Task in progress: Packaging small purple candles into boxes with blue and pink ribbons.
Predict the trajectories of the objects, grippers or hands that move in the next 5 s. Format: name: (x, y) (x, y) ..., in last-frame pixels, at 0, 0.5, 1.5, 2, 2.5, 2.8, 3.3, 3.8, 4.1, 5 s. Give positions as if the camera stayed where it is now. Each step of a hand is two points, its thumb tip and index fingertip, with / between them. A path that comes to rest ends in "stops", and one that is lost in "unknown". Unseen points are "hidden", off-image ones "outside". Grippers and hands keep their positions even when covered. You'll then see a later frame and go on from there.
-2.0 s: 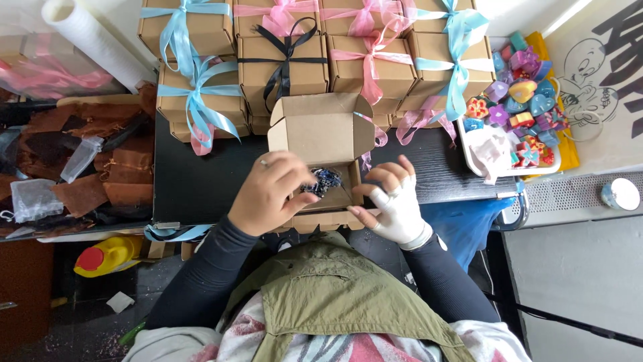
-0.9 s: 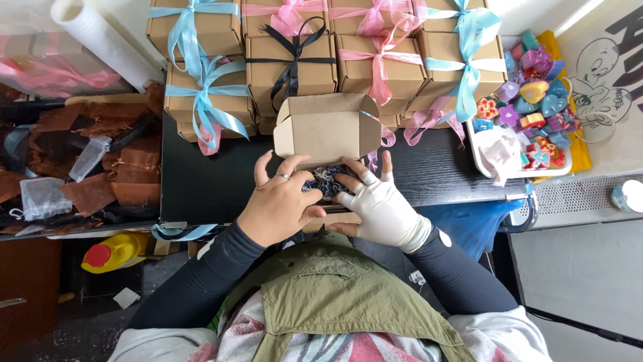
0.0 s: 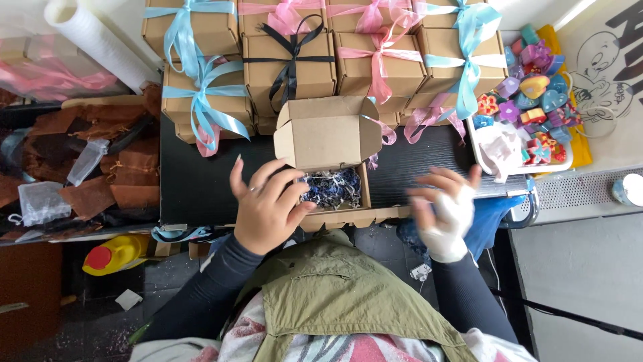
small tuft of blue shredded paper: hidden hidden hidden (383, 224) (385, 225) (395, 225) (452, 219) (423, 214) (429, 215) (430, 219)
blue plastic bag: (486, 221) (486, 221) (450, 220) (452, 219) (455, 214) (453, 213) (438, 218) (462, 210) (464, 210) (453, 214)
left hand: (320, 206)/(303, 193) (361, 258)/(363, 262) (378, 223)/(384, 210) (380, 231)/(385, 206) (379, 232)/(377, 221) (374, 228)/(378, 220) (365, 229)/(364, 227) (390, 242)/(400, 214) (383, 230)/(383, 223) (366, 245)/(373, 234)
right hand: (414, 195)/(411, 196) (445, 236)/(455, 235) (371, 232)/(372, 212) (381, 230)/(394, 222) (383, 225)/(387, 218) (409, 218)/(417, 215) (473, 207)/(461, 210) (442, 210)/(429, 209) (431, 208)/(424, 206) (436, 205)/(433, 217)

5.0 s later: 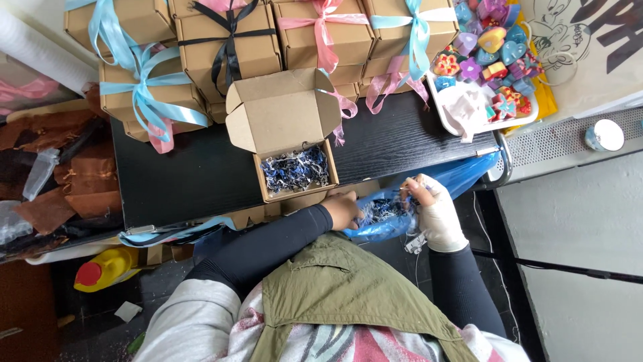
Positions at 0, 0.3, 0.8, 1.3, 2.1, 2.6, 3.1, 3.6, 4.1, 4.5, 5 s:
open cardboard box: (287, 137) (287, 137) (287, 137) (287, 137) (287, 137) (287, 137) (298, 145) stops
small tuft of blue shredded paper: (411, 196) (403, 197) (336, 209) (310, 169) hidden hidden hidden hidden hidden hidden hidden
blue plastic bag: (427, 189) (443, 195) stops
left hand: (355, 230)/(361, 218) (363, 229)/(368, 228) (316, 175)/(343, 180) (299, 165)/(306, 155) (311, 210)/(293, 188) (304, 204)/(284, 185) (295, 208)/(280, 198) stops
right hand: (415, 182)/(414, 194) (405, 184)/(401, 191) (329, 210)/(328, 194) (342, 191)/(348, 175) (314, 226)/(313, 178) (320, 217)/(313, 177) (330, 209)/(340, 189) (332, 206)/(346, 187) (332, 215)/(342, 189) (334, 214)/(346, 192) (335, 206)/(346, 175)

